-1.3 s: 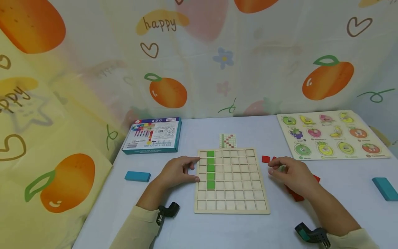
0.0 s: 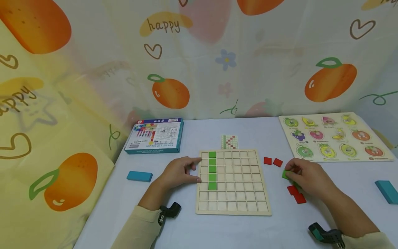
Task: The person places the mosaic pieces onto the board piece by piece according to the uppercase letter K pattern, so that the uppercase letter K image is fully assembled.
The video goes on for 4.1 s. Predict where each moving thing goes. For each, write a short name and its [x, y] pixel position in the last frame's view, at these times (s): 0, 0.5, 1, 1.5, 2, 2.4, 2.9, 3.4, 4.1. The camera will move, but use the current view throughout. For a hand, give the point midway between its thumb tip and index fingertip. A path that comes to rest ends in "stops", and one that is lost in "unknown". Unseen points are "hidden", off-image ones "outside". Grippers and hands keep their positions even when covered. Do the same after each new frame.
green square tile: [286, 175] [274, 172] [254, 173] [233, 179] [213, 191] [212, 196] stops
right hand: [280, 173] [269, 168] [249, 168] [229, 176] [209, 187] [206, 192] [208, 195] [212, 193] [249, 183]

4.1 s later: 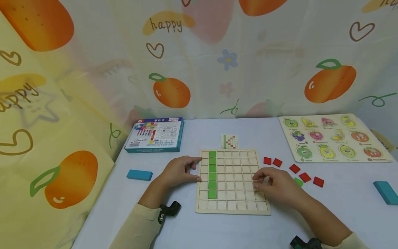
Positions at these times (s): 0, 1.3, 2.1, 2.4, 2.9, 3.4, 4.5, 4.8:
green square tile: [298, 182] [297, 181] [296, 180] [288, 179] [260, 181] [232, 191] [211, 204] [212, 204]
right hand: [249, 183] [292, 182] [290, 177] [282, 175] [254, 177] [226, 186] [207, 199] [207, 203]

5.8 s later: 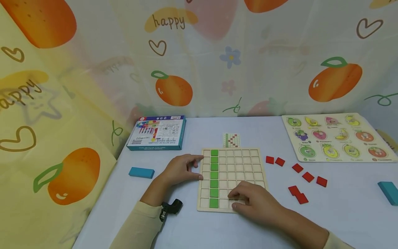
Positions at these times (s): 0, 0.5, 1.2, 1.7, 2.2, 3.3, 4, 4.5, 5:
red square tile: [302, 199] [302, 199] [301, 197] [303, 198] [298, 198] [263, 161] [247, 150] stops
right hand: [226, 201] [255, 199] [295, 193] [297, 197] [295, 193] [260, 158] [245, 147] [243, 150] [242, 152]

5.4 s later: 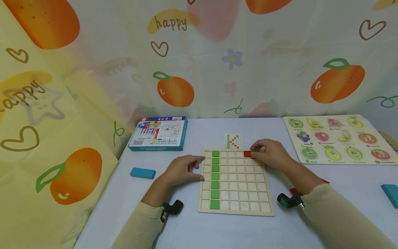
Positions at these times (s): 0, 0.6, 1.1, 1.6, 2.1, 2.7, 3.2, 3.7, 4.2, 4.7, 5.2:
red square tile: [294, 191] [294, 191] [294, 191] [294, 191] [296, 192] [291, 192] [280, 183] [262, 170] [248, 163] [241, 160] [240, 161]
right hand: [247, 152] [254, 161] [270, 175] [285, 189] [288, 193] [287, 189] [277, 179] [258, 166] [245, 159] [237, 156] [235, 159]

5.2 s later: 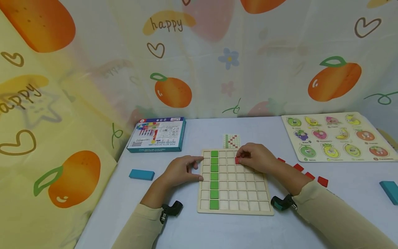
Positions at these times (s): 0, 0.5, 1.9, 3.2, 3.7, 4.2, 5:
red square tile: hidden hidden [270, 160] [256, 161] [243, 163] [231, 165] [230, 168]
right hand: [234, 159] [235, 158] [265, 160] [252, 157] [239, 159] [227, 162] [226, 168]

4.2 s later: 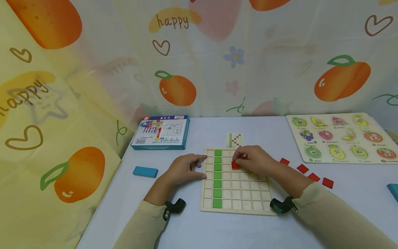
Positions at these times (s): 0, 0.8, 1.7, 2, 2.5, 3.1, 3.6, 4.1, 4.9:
red square tile: [284, 162] [284, 162] [284, 162] [284, 162] [284, 162] [285, 163] [282, 164] [270, 162] [244, 169]
right hand: [231, 161] [229, 167] [247, 164] [261, 165] [278, 162] [279, 165] [278, 161] [266, 159] [240, 166]

